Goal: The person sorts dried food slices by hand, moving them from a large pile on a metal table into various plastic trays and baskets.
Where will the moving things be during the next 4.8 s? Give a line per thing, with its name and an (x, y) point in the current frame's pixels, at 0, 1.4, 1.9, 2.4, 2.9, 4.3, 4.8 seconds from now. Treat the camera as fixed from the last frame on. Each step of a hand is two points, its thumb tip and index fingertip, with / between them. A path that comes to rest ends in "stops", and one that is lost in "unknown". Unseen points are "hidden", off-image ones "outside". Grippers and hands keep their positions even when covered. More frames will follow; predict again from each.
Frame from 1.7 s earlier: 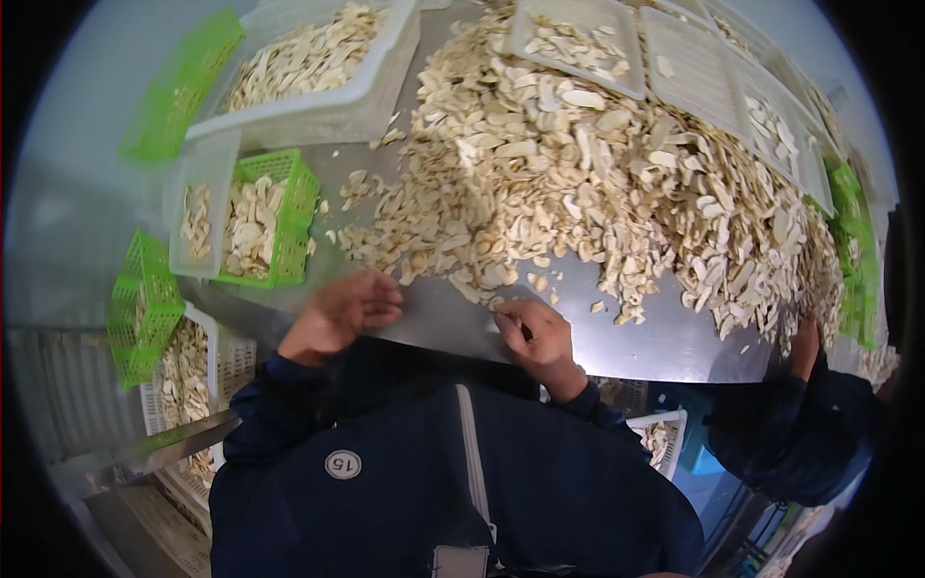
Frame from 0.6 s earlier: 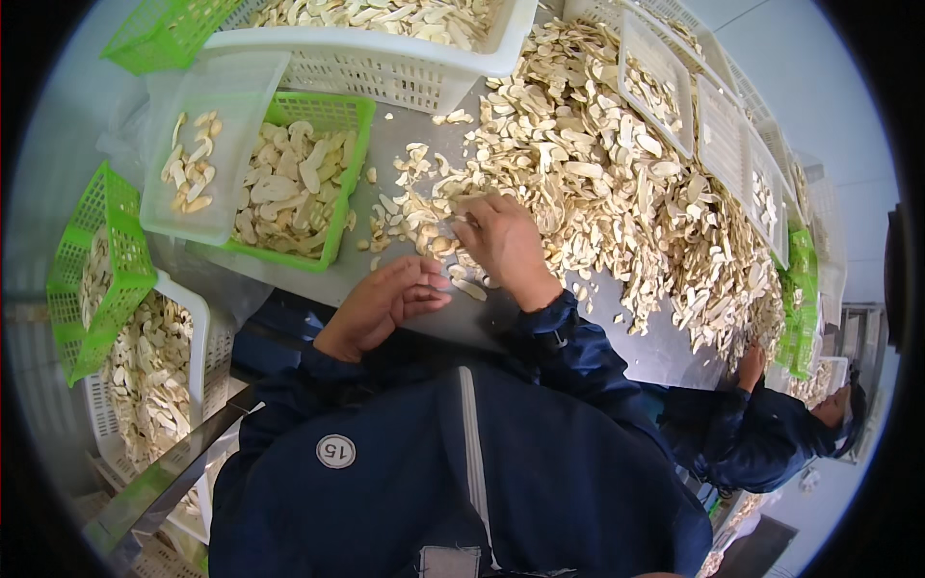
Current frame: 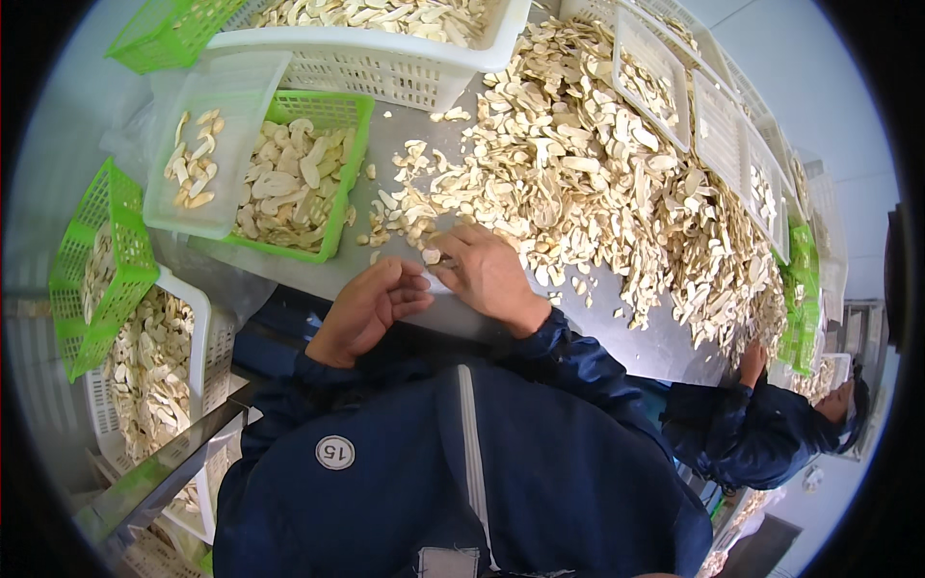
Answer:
handful of dried slices: hidden (395, 305) (381, 303) (398, 278) (379, 302) (388, 292) (393, 288)
left hand: (392, 263)/(416, 269) (387, 272)/(414, 283) (382, 264)/(406, 270) (383, 251)/(415, 248) (376, 260)/(405, 268) (393, 257)/(412, 263) (399, 265)/(418, 261)
right hand: (441, 265)/(437, 242) (433, 257)/(432, 241) (423, 235)/(419, 224) (427, 233)/(432, 223) (413, 264)/(412, 252) (440, 238)/(439, 221) (452, 234)/(457, 214)

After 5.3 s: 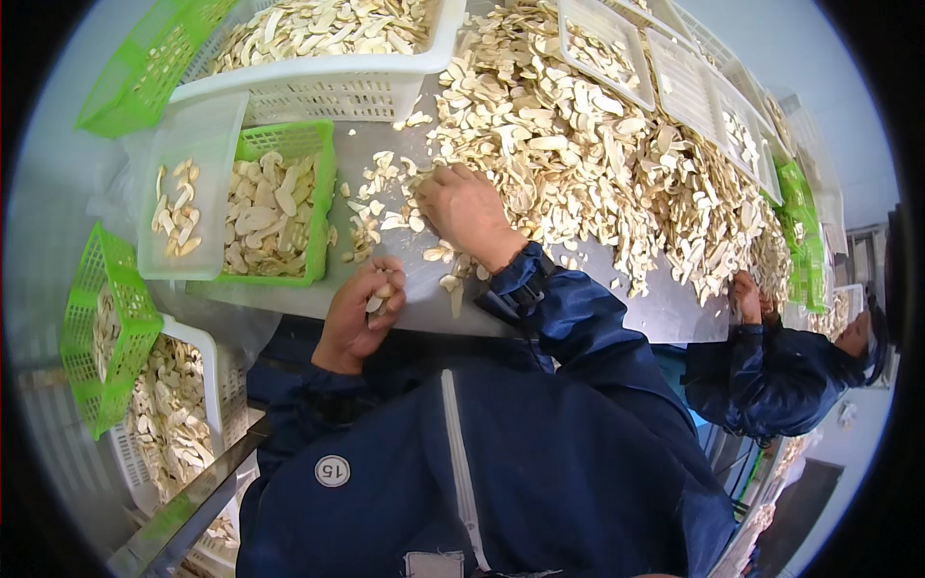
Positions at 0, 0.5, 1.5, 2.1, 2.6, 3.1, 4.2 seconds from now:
handful of dried slices: (377, 299) (387, 288) (383, 304) (365, 285) (367, 301) (366, 267) (363, 295)
long dried slice: (454, 293) (454, 293) (421, 264) hidden hidden hidden hidden
left hand: (384, 277)/(392, 267) (384, 244)/(407, 244) (382, 267)/(398, 285) (358, 251)/(382, 242) (361, 269)/(383, 273) (392, 255)/(387, 253) (351, 259)/(375, 263)
right hand: (427, 202)/(426, 194) (427, 242)/(423, 233) (437, 273)/(424, 250) (445, 235)/(439, 218) (402, 223)/(400, 211) (416, 237)/(426, 232) (397, 208)/(394, 193)

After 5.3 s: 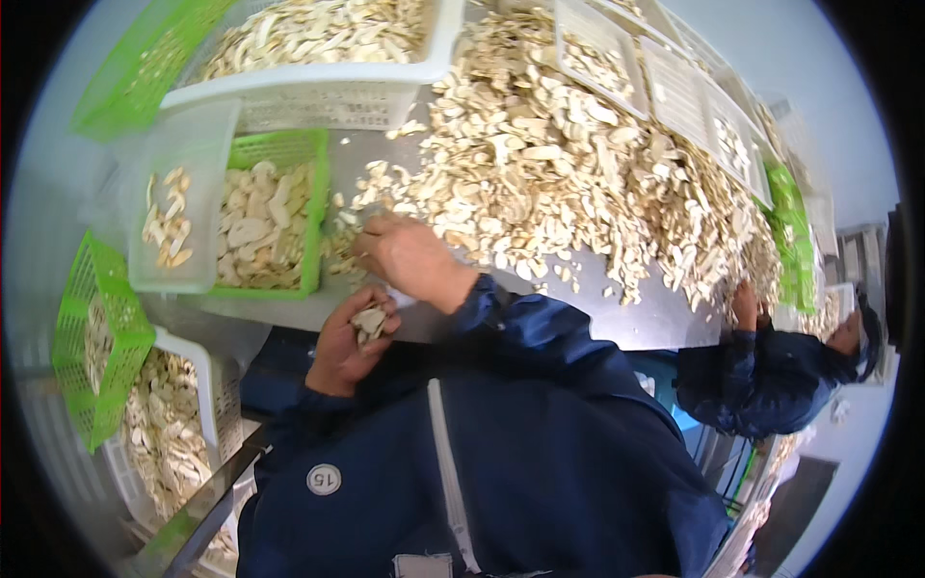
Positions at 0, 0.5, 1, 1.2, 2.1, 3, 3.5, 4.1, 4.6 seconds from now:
handful of dried slices: (369, 322) (382, 320) (401, 324) (402, 317) (375, 301) (369, 318) (365, 322) (377, 316) (368, 293)
left hand: (363, 289)/(380, 298) (380, 285)/(397, 291) (403, 295)/(426, 292) (403, 286)/(426, 283) (369, 258)/(385, 258) (360, 278)/(378, 289) (356, 280)/(375, 291) (364, 275)/(390, 286) (357, 260)/(383, 254)
right hand: (366, 257)/(364, 247) (489, 289)/(492, 271) (437, 237)/(427, 223) (439, 228)/(438, 218) (425, 260)/(427, 248) (434, 260)/(430, 245) (416, 270)/(417, 252) (464, 251)/(464, 223) (454, 237)/(453, 219)

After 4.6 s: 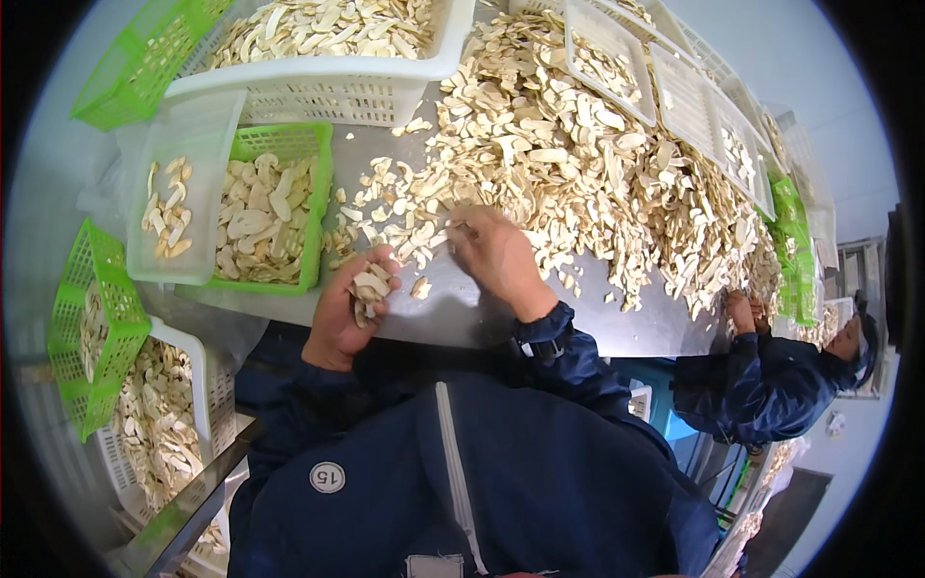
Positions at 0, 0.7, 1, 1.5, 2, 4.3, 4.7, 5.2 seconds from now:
handful of dried slices: (369, 290) (384, 303) (387, 311) (383, 310) (370, 311) (372, 307) (382, 298) (367, 303)
left hand: (358, 257)/(385, 252) (383, 264)/(409, 264) (377, 272)/(401, 280) (369, 271)/(398, 278) (355, 274)/(383, 277) (357, 272)/(382, 277) (371, 260)/(397, 264) (352, 269)/(378, 268)
right hand: (458, 236)/(457, 219) (454, 227)/(459, 219) (440, 223)/(447, 212) (426, 229)/(431, 217) (434, 231)/(439, 226) (458, 198)/(455, 181) (413, 218)/(416, 205) (408, 224)/(405, 211)

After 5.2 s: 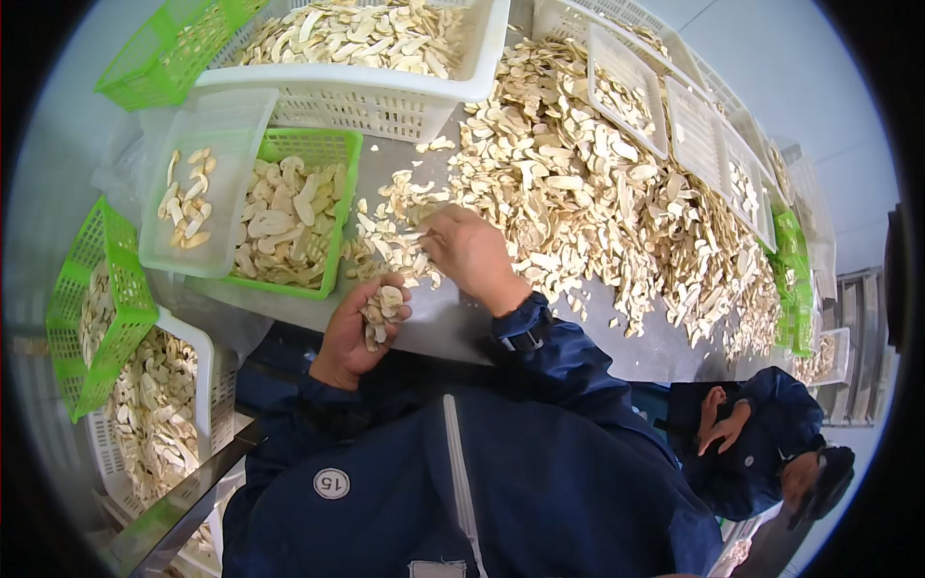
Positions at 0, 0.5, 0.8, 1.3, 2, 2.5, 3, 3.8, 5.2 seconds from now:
left hand: (370, 278)/(395, 280) (373, 278)/(398, 280) (372, 274)/(397, 277) (370, 272)/(394, 277) (376, 276)/(401, 282) (368, 282)/(394, 282) (367, 281)/(392, 284) (365, 278)/(393, 281) (390, 275)/(415, 283)
right hand: (428, 239)/(427, 227) (432, 239)/(431, 229) (423, 259)/(419, 256) (428, 208)/(427, 199) (473, 226)/(471, 218) (437, 229)/(438, 224) (437, 224)/(435, 211) (424, 257)/(420, 230) (471, 209)/(469, 200)

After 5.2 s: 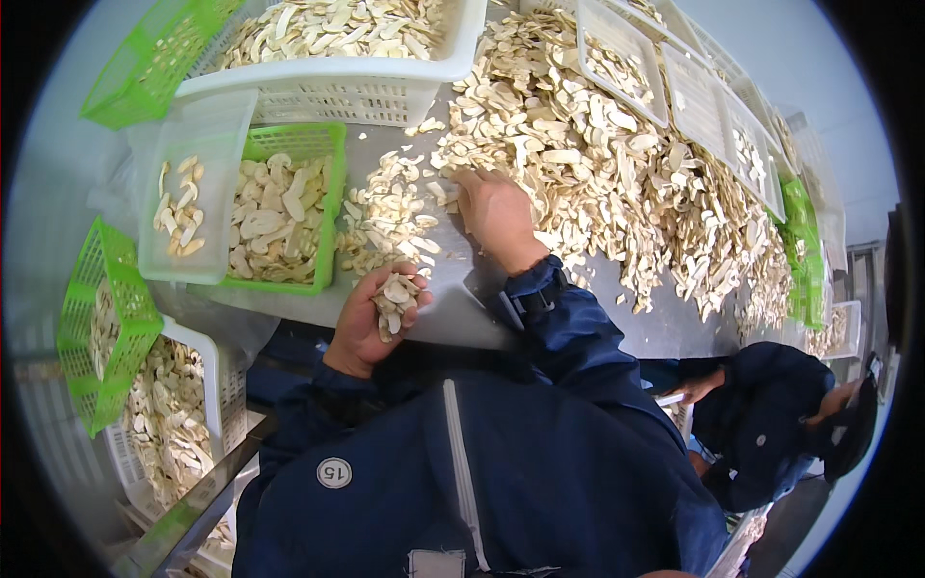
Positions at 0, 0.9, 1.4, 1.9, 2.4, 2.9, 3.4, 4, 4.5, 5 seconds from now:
handful of dried slices: (396, 302) (394, 303) (382, 314) (421, 280) hidden hidden hidden hidden hidden hidden
left hand: (385, 265)/(410, 271) (378, 266)/(407, 271) (370, 277)/(390, 283) (413, 238)/(435, 245) (542, 60)/(557, 75) (451, 263)/(470, 272) (414, 287)/(422, 298) (422, 230)/(421, 243) (443, 219)/(440, 234) (437, 221)/(433, 237)
right hand: (463, 190)/(461, 182) (427, 225)/(431, 216) (405, 242)/(405, 220) (498, 244)/(498, 214) (560, 264)/(551, 249) (572, 221)/(566, 208) (575, 161)/(581, 131) (578, 416)/(587, 407) (594, 396)/(599, 387) (585, 391)/(586, 382)

